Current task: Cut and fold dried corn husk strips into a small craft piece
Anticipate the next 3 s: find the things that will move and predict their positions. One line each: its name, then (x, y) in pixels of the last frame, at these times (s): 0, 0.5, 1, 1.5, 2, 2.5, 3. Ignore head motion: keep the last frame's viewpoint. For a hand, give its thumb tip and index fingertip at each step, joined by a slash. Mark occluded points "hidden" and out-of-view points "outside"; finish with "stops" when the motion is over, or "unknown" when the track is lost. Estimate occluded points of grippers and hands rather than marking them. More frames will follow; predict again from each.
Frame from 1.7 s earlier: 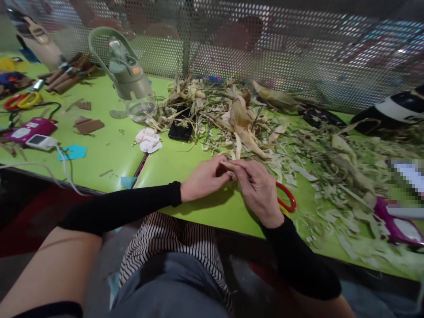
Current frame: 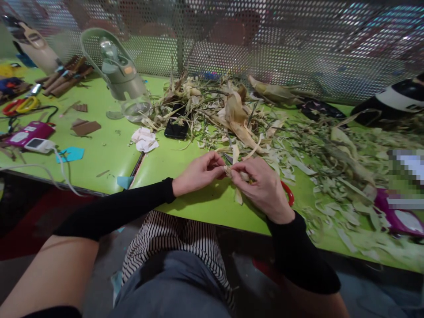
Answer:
pale dried corn husk piece: (238, 175) (240, 175) (241, 175) (238, 170) (241, 160) (244, 165) (259, 158)
right hand: (231, 170)/(230, 174) (232, 169)/(230, 173) (234, 170)/(232, 174) (236, 167)/(232, 166) (232, 163)/(243, 152) (248, 153)/(229, 166) unknown

